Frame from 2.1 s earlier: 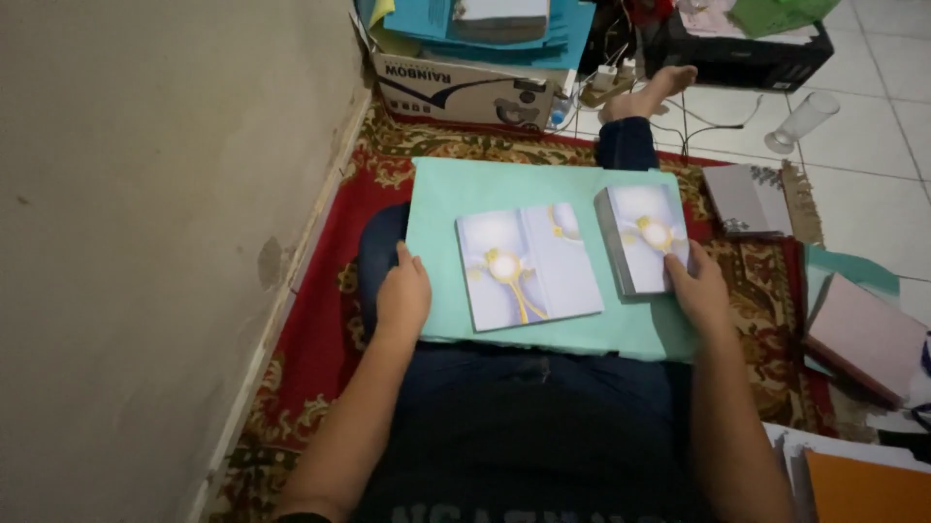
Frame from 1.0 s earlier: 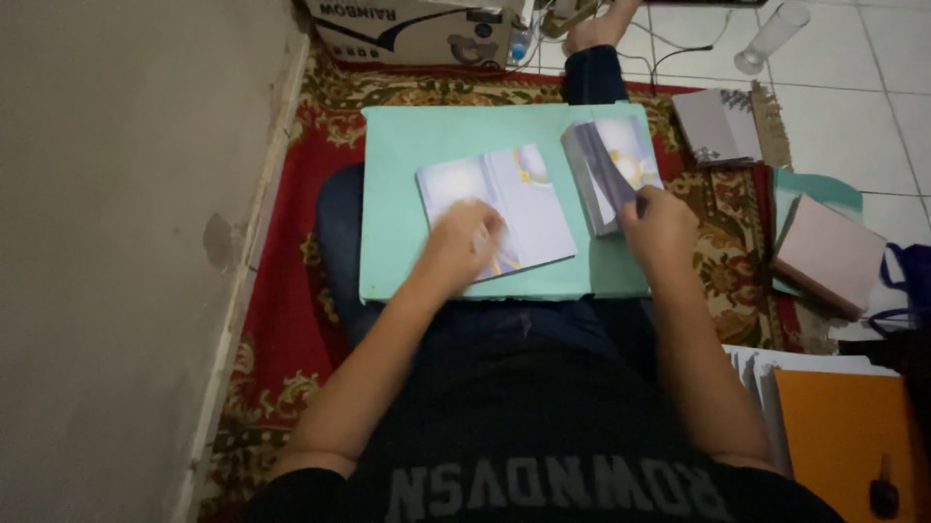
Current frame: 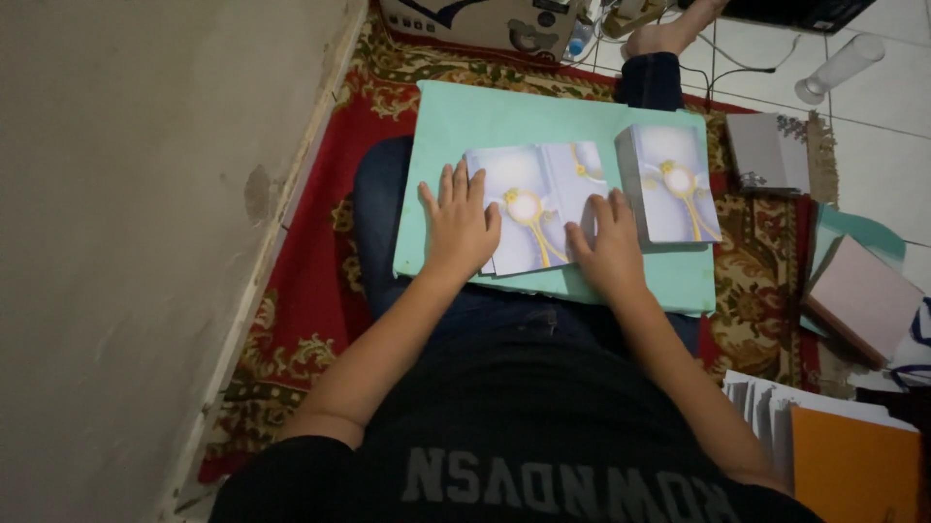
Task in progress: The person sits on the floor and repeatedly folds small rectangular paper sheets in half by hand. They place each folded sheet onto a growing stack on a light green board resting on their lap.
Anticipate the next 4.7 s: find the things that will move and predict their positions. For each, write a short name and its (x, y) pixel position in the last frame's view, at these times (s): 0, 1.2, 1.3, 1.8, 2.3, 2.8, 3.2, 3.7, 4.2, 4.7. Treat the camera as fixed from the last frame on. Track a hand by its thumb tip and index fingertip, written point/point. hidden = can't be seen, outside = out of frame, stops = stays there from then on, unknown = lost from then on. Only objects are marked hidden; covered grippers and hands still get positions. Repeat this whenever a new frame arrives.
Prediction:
left hand: (495, 208)/(481, 173) (520, 179)/(513, 150) (518, 192)/(509, 155) (535, 223)/(531, 181) (533, 218)/(526, 173) (532, 217)/(520, 173) (530, 217)/(517, 172) (529, 216)/(519, 171) (534, 217)/(521, 173) (549, 203)/(528, 161)
right hand: (570, 227)/(591, 200) (540, 278)/(567, 216) (539, 276)/(565, 214) (545, 210)/(533, 172) (538, 202)/(527, 165) (537, 217)/(528, 176) (536, 216)/(530, 178) (531, 194)/(526, 158) (536, 202)/(537, 164) (553, 197)/(551, 160)

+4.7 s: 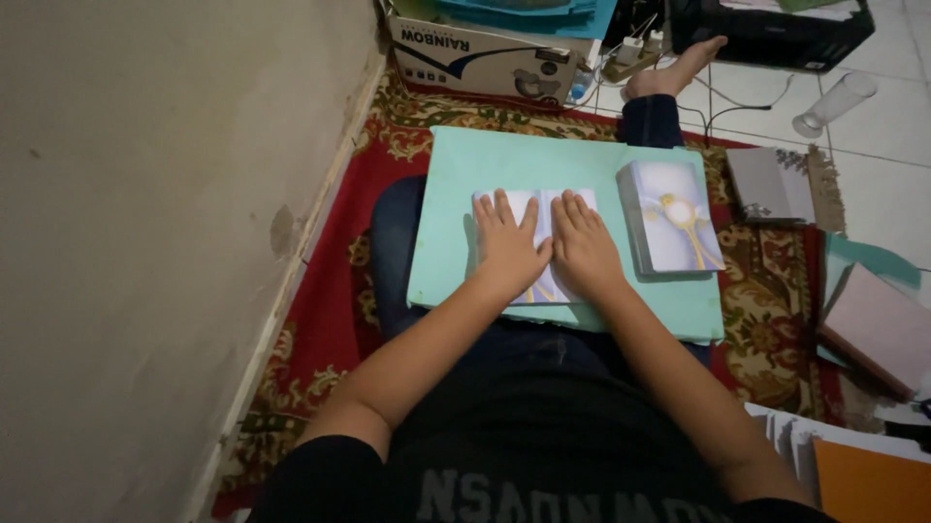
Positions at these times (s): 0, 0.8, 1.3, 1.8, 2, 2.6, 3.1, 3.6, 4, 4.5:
left hand: (552, 241)/(531, 202) (536, 252)/(529, 213) (535, 249)/(525, 211) (536, 250)/(526, 210) (548, 248)/(523, 208) (532, 243)/(527, 209) (535, 246)/(529, 209) (535, 246)/(529, 208) (537, 245)/(528, 208) (543, 247)/(541, 211)
right hand: (556, 235)/(553, 201) (541, 250)/(534, 214) (540, 260)/(534, 225) (543, 243)/(537, 207) (551, 249)/(553, 216) (551, 246)/(553, 213) (538, 226)/(538, 192) (540, 240)/(535, 204) (553, 237)/(555, 205) (551, 237)/(553, 204)

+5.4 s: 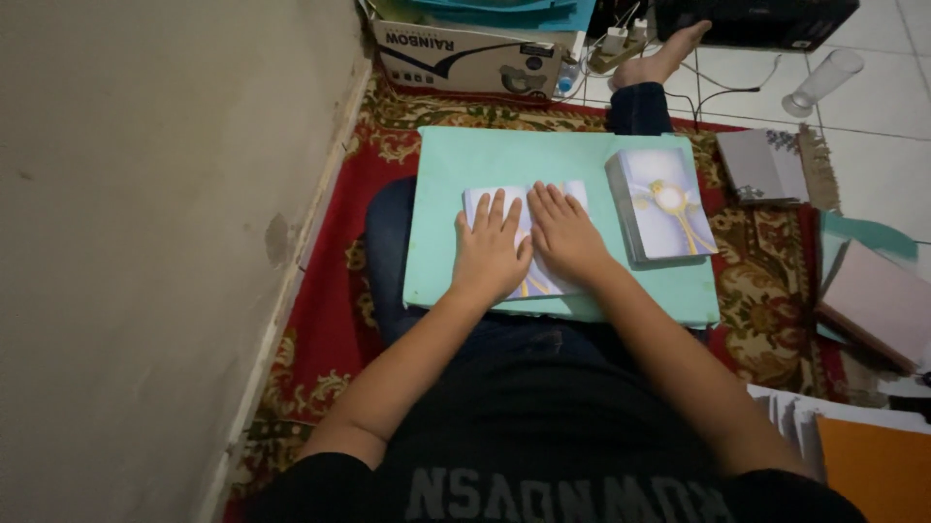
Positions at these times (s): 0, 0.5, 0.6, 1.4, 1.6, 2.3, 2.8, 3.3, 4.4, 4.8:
right hand: (534, 229)/(528, 193) (532, 235)/(520, 200) (534, 230)/(525, 194) (544, 237)/(539, 201) (534, 257)/(524, 220) (531, 253)/(521, 216) (534, 247)/(538, 211) (547, 232)/(545, 197) (538, 249)/(531, 211) (538, 260)/(528, 223)

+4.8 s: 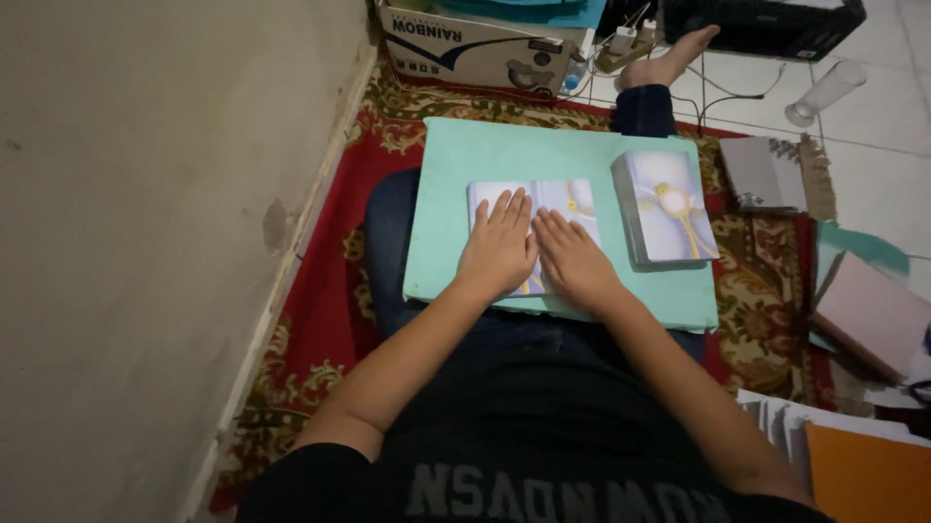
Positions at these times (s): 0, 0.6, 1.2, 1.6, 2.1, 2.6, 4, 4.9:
right hand: (541, 258)/(532, 220) (563, 221)/(558, 193) (557, 220)/(556, 192) (538, 243)/(531, 207) (540, 254)/(531, 219) (554, 227)/(549, 194) (543, 218)/(538, 186) (546, 237)/(548, 203)

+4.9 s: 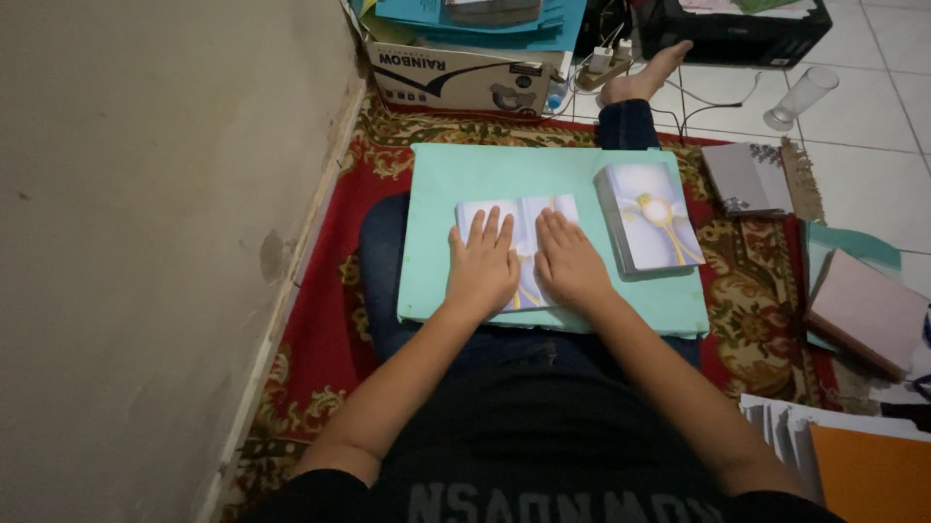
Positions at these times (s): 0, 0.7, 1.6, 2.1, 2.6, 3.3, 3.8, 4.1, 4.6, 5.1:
left hand: (513, 254)/(510, 218) (523, 246)/(507, 211) (517, 252)/(512, 217) (523, 237)/(510, 202) (514, 258)/(507, 223) (513, 255)/(502, 218) (525, 266)/(527, 233) (519, 242)/(517, 210) (513, 255)/(507, 219) (514, 256)/(505, 219)
right hand: (537, 253)/(537, 219) (540, 252)/(533, 219) (530, 259)/(519, 225) (541, 251)/(531, 217) (539, 254)/(531, 219) (540, 255)/(535, 223) (540, 258)/(534, 223) (541, 258)/(535, 224) (536, 260)/(529, 225) (531, 259)/(523, 227)

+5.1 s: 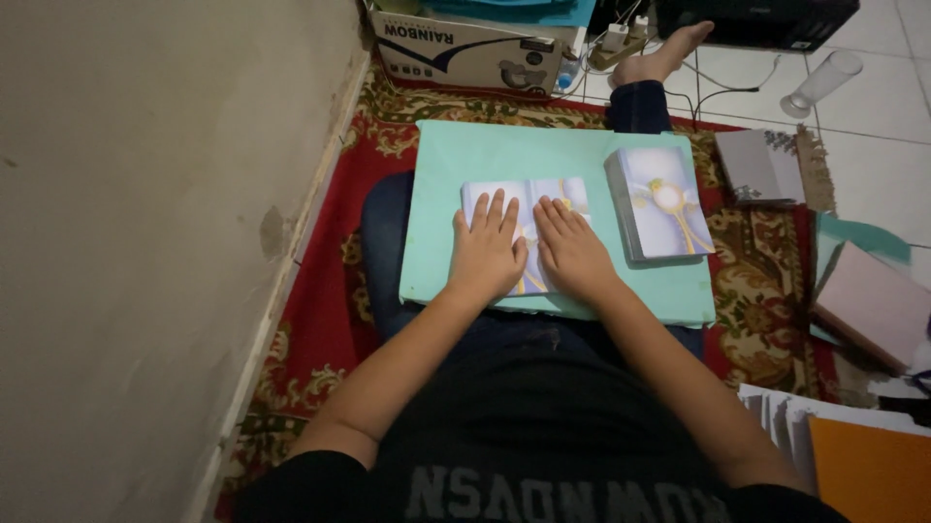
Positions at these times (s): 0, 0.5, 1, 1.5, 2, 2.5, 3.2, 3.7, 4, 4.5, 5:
left hand: (524, 240)/(515, 202) (523, 241)/(515, 202) (533, 230)/(532, 198) (525, 232)/(520, 197) (523, 235)/(519, 198) (523, 235)/(519, 198) (528, 239)/(529, 204) (525, 234)/(519, 197) (533, 245)/(531, 207) (536, 221)/(531, 183) (539, 228)/(535, 189)
right hand: (540, 244)/(533, 210) (541, 229)/(541, 196) (542, 239)/(545, 203) (536, 250)/(538, 214) (536, 251)/(534, 215) (528, 234)/(526, 199) (538, 233)/(535, 200) (538, 265)/(531, 229) (542, 234)/(536, 199) (547, 237)/(539, 201) (548, 238)/(543, 203)

